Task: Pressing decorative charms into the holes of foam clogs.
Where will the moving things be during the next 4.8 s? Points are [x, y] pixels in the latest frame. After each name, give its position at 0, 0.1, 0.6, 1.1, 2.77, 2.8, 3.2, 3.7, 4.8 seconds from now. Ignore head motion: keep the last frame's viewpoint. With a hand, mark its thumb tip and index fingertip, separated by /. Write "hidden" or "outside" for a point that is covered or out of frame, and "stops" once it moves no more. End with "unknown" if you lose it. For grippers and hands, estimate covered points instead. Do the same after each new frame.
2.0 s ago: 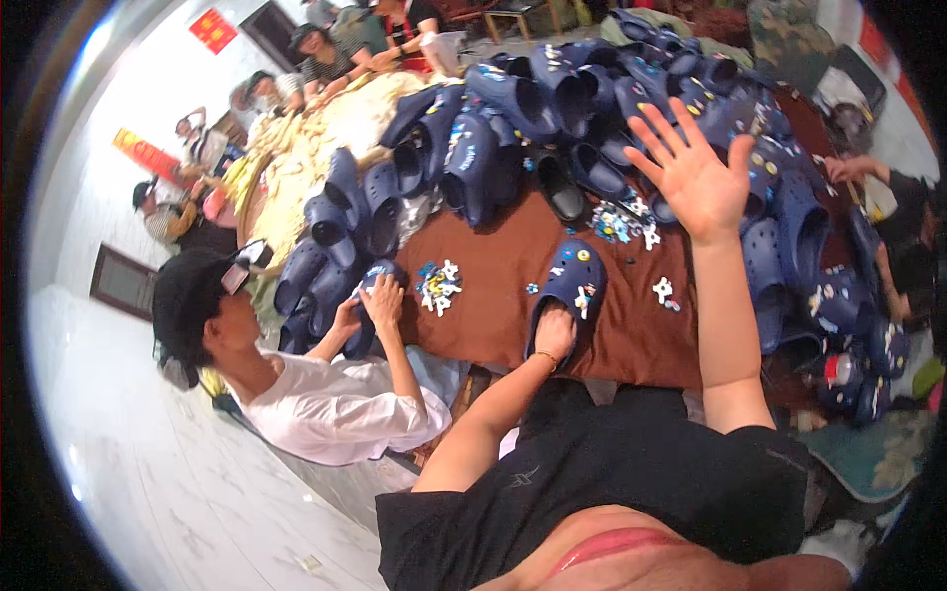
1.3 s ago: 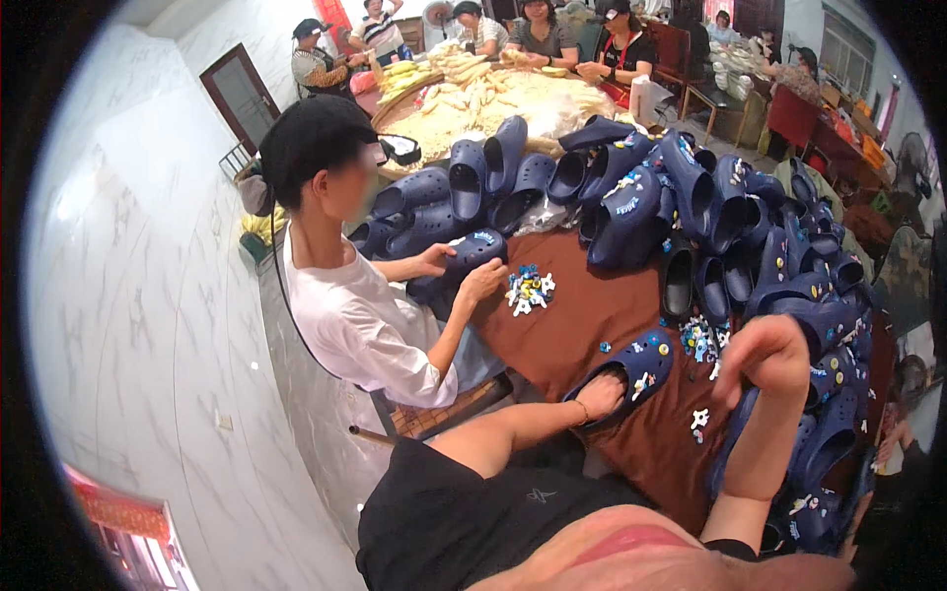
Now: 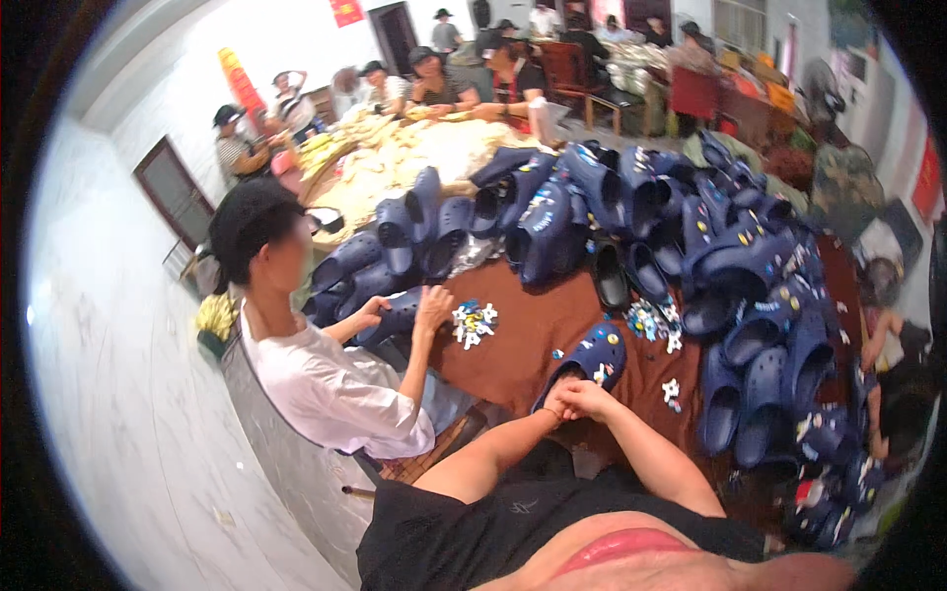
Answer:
navy foam clog: [589, 365] [591, 360] [590, 367] [589, 370] [742, 264] stops
left hand: [590, 392]/[593, 389] [587, 393]/[590, 389] [575, 391]/[580, 390] [568, 404]/[573, 407] [567, 444]/[572, 430] [569, 443]/[574, 430] [572, 477]/[608, 461] [542, 498]/[542, 489] [605, 405]/[608, 395]
right hand: [562, 393]/[557, 400] [574, 379]/[568, 384] [576, 367]/[564, 385] [564, 369]/[556, 393] [718, 266]/[692, 269] [723, 263]/[694, 264] [719, 254]/[708, 244] [606, 529]/[603, 525] [638, 410]/[641, 412]

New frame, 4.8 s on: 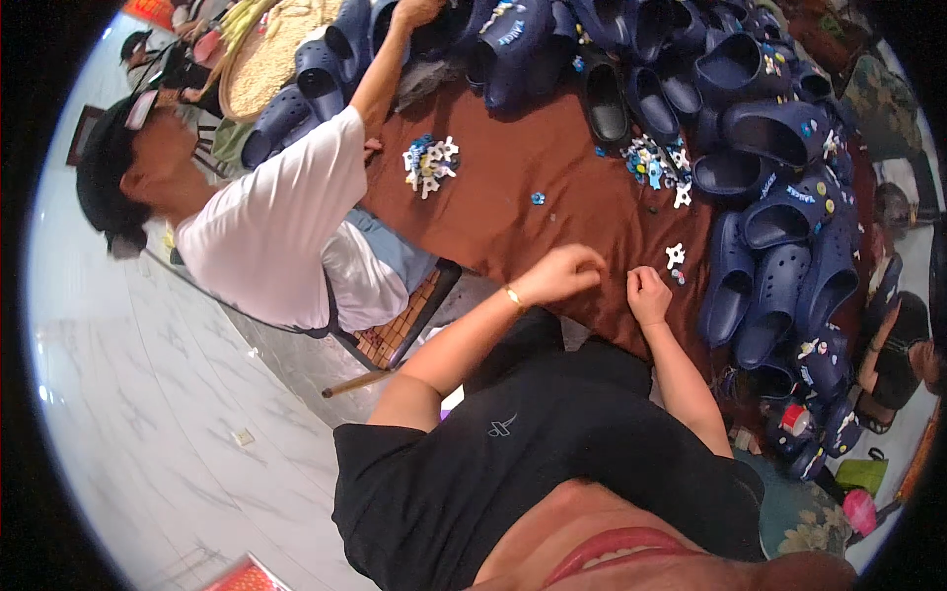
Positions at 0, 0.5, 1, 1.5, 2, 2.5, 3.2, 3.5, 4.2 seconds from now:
navy foam clog: [511, 33] [509, 31] [541, 133] [580, 239] [584, 237] [586, 240] [585, 233] [576, 238] [579, 243]
left hand: [598, 277]/[601, 263] [522, 73]/[506, 72] [545, 145]/[529, 148] [570, 265]/[565, 258] [578, 261]/[571, 262] [582, 265]/[576, 267] [572, 254]/[564, 257] [578, 263]/[570, 264] [580, 259]/[574, 261]
right hand: [634, 275]/[638, 276] [634, 284]/[637, 287] [634, 274]/[636, 277] [638, 231]/[640, 228] [562, 211]/[566, 204] [572, 204]/[585, 209] [648, 182]/[650, 178] [606, 195]/[604, 186] [604, 202]/[606, 191]

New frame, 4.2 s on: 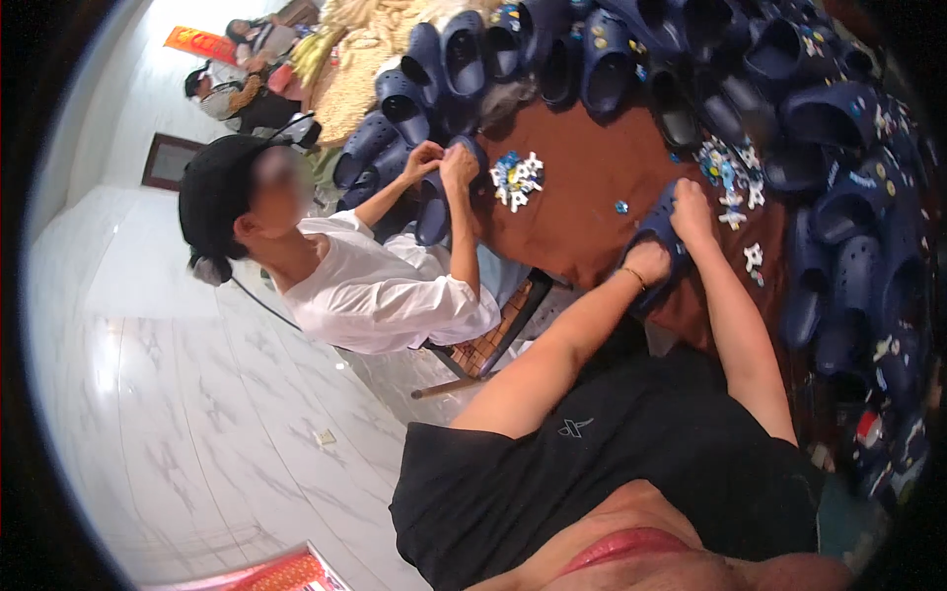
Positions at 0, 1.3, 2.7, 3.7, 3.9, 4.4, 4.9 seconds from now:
right hand: [682, 203]/[682, 192] [723, 211]/[732, 205] [729, 204]/[730, 193] [731, 210]/[733, 199] [728, 191]/[730, 192] [680, 178]/[684, 178] [681, 192]/[695, 192]

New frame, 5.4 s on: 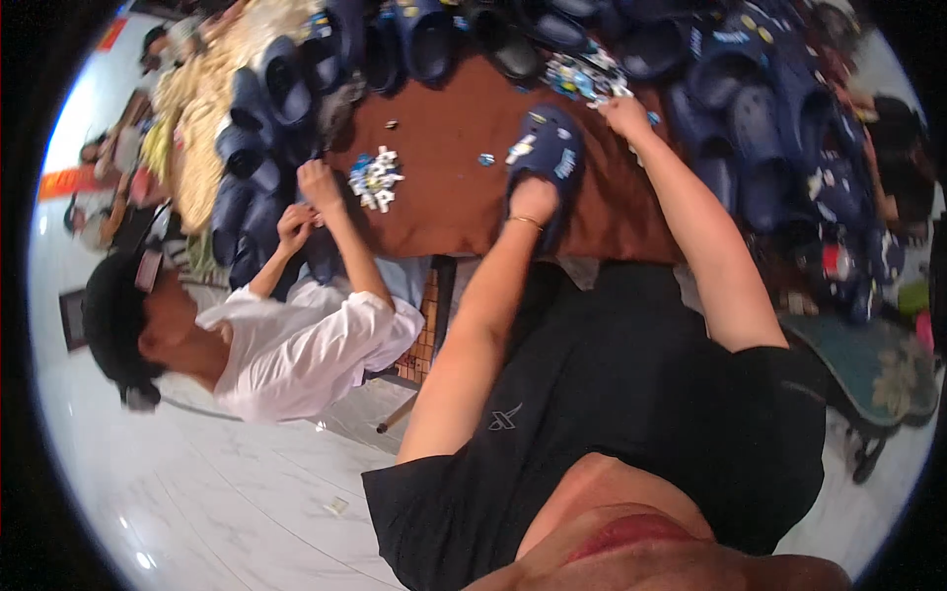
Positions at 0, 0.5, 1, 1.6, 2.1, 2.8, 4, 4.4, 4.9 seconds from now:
navy foam clog: [543, 165] [550, 168] [543, 172] [538, 176] [542, 168] [750, 16] outside stops
navy foam clog: outside outside outside outside outside outside outside outside [530, 182]
small blue charm: [653, 118] [655, 123] [556, 112] hidden hidden hidden hidden hidden hidden
left hand: [546, 190]/[541, 191] [549, 198]/[545, 203] [553, 199]/[549, 205] [556, 198]/[553, 204] [548, 176]/[542, 167] [593, 178]/[591, 148] [544, 204]/[539, 184] [547, 199]/[541, 179] [516, 183]/[493, 168]
right hand: [596, 108]/[604, 114] [653, 126]/[655, 117] [567, 116]/[564, 112] [546, 147]/[518, 128] [577, 188]/[590, 151] [750, 36]/[749, 39] [494, 12]/outside [495, 18]/[495, 9] [571, 256]/[566, 241]

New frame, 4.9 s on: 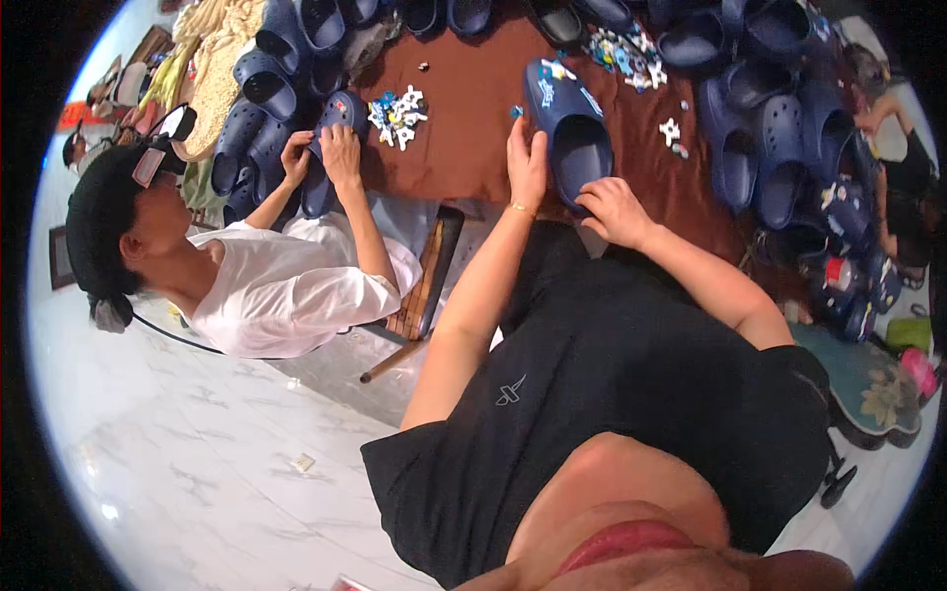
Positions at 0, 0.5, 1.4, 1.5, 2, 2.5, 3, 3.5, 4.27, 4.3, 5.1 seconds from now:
navy foam clog: [568, 130] [590, 130] [564, 133] [567, 132] [568, 133] [570, 135] [575, 122] [572, 124] [584, 125] [571, 128] [570, 130]
white figure charm: [670, 131] [670, 131] [670, 131] [670, 131] [670, 131] [670, 131] [670, 131] [670, 131] [670, 132] [670, 132] [548, 53]
left hand: [545, 137]/[523, 121] [545, 155]/[548, 127] [593, 161]/[584, 168] [594, 161]/[585, 167] [592, 161]/[583, 167] [594, 164]/[585, 169] [581, 163]/[568, 168] [576, 165]/[565, 169] [588, 166]/[581, 169] stops
right hand: [590, 217]/[587, 200] [592, 92]/[592, 73] [552, 105]/[567, 104] [561, 100]/[575, 103] [560, 88]/[562, 82] [558, 84]/[571, 85] [572, 87]/[582, 97] [583, 127]/[583, 115] [668, 123]/[676, 117] [665, 133]/[674, 124] [573, 51]/[548, 5]

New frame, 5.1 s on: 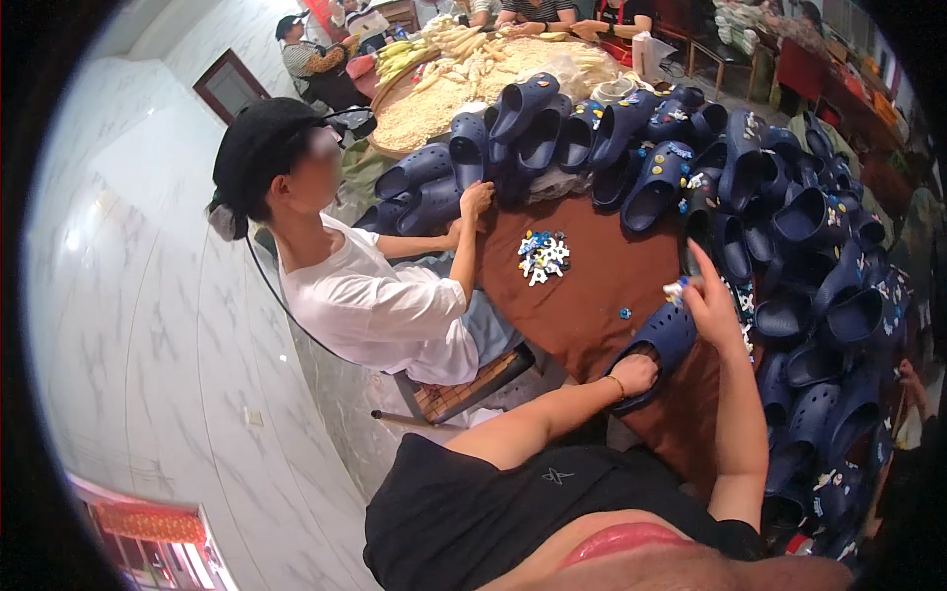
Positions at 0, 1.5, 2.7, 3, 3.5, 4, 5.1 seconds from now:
white figure charm: [675, 291] [661, 312] stops
right hand: [692, 294]/[696, 249] [673, 312]/[672, 305] stops

